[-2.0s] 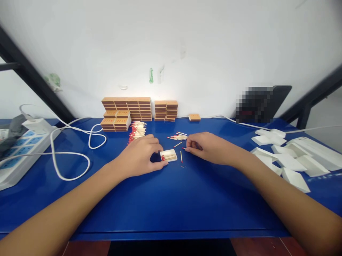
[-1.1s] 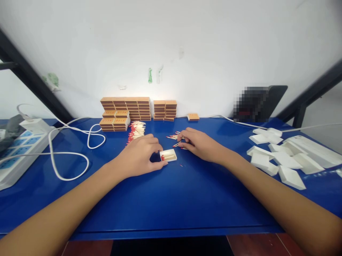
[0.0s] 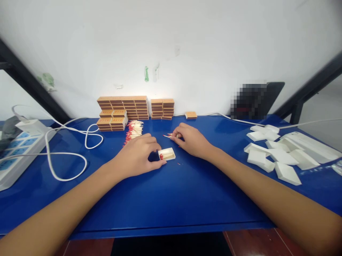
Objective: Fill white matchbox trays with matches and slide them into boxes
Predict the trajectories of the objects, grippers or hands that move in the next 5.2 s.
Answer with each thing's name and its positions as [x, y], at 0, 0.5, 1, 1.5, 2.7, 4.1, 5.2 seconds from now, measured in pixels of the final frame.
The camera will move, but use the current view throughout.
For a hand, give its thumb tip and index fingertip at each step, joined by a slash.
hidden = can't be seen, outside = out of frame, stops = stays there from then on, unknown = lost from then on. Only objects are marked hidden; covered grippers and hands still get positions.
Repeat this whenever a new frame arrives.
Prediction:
red-tipped match: hidden [185, 147] [177, 147] hidden hidden hidden hidden
right hand: [172, 137]/[173, 139] [186, 141]/[189, 145] [180, 146]/[183, 150] [177, 136]/[178, 137] [179, 136]/[179, 137] [177, 135]/[177, 138] [176, 141]/[176, 144]

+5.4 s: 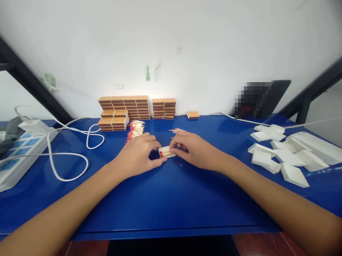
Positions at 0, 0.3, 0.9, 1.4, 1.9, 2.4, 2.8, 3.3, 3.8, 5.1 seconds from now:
right hand: [174, 146]/[174, 149] [179, 137]/[181, 138] [178, 135]/[180, 135] [179, 134]/[180, 135] [178, 138]/[178, 141] [176, 138]/[174, 137] [177, 136]/[180, 139] [181, 135]/[183, 136] [169, 150]/[170, 152] [174, 147]/[174, 151]

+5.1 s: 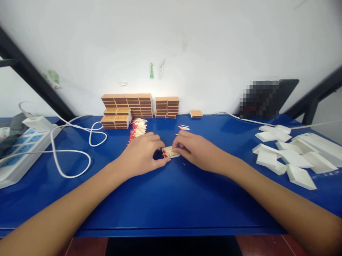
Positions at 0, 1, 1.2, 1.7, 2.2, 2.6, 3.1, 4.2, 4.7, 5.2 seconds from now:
red-tipped match: hidden [183, 131] [183, 131] [171, 151] hidden hidden hidden hidden hidden hidden
right hand: [177, 147]/[177, 150] [187, 131]/[188, 131] [187, 130]/[188, 131] [176, 146]/[176, 150] [187, 131]/[187, 133] [186, 130]/[185, 129] [186, 130]/[185, 128] [184, 129]/[184, 130] [182, 131]/[183, 134] [178, 132]/[180, 134]

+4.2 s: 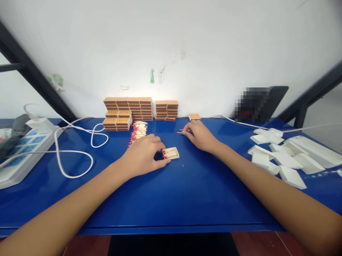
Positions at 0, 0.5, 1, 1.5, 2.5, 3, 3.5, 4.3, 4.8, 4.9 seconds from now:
red-tipped match: [180, 132] [179, 136] [177, 135] [175, 140] [174, 143] [171, 153] hidden hidden hidden hidden
right hand: [183, 132]/[184, 133] [182, 134]/[183, 136] [177, 135]/[180, 136] [177, 138]/[180, 141] [177, 142]/[179, 145] [176, 149]/[176, 152] [175, 151]/[173, 153] [175, 157]/[170, 160] stops

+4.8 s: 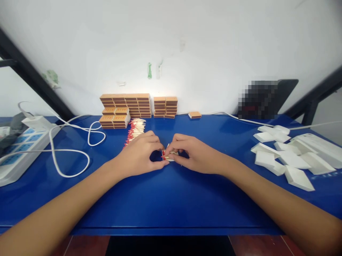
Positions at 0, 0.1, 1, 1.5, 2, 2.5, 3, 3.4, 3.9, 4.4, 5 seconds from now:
white matchbox tray: [168, 156] [168, 156] [168, 156] [170, 155] [171, 156] [170, 157] [169, 156] [169, 155] [167, 147] [166, 144] [162, 138]
orange matchbox sleeve: [194, 114] [194, 114] [194, 114] [194, 114] [194, 114] [194, 114] [194, 114] [194, 114] [195, 118] [187, 127] [178, 133]
left hand: [168, 161]/[163, 156] [168, 161]/[164, 156] [169, 162]/[164, 155] [169, 162]/[164, 155] [168, 163]/[165, 155] [170, 163]/[162, 157] [169, 163]/[163, 156] [168, 162]/[164, 154] [166, 154]/[161, 148] [165, 150]/[161, 144] [161, 144]/[157, 140]
right hand: [171, 156]/[167, 158] [170, 156]/[168, 158] [172, 156]/[174, 159] [173, 148]/[171, 150] [173, 150]/[176, 153] [171, 152]/[167, 155] [172, 151]/[169, 152] [190, 124]/[188, 120] [192, 123]/[195, 116] [190, 130]/[189, 120] [178, 142]/[175, 131]

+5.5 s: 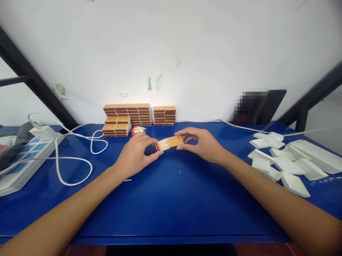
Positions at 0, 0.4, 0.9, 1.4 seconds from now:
orange matchbox sleeve: [175, 142] [170, 148] [163, 141] [105, 118]
left hand: [162, 151]/[159, 145] [168, 159]/[165, 147] [157, 148]/[156, 138] [101, 121]/[99, 116]
right hand: [176, 148]/[174, 137] [172, 156]/[169, 142] [172, 149]/[170, 137] [178, 141]/[176, 141]

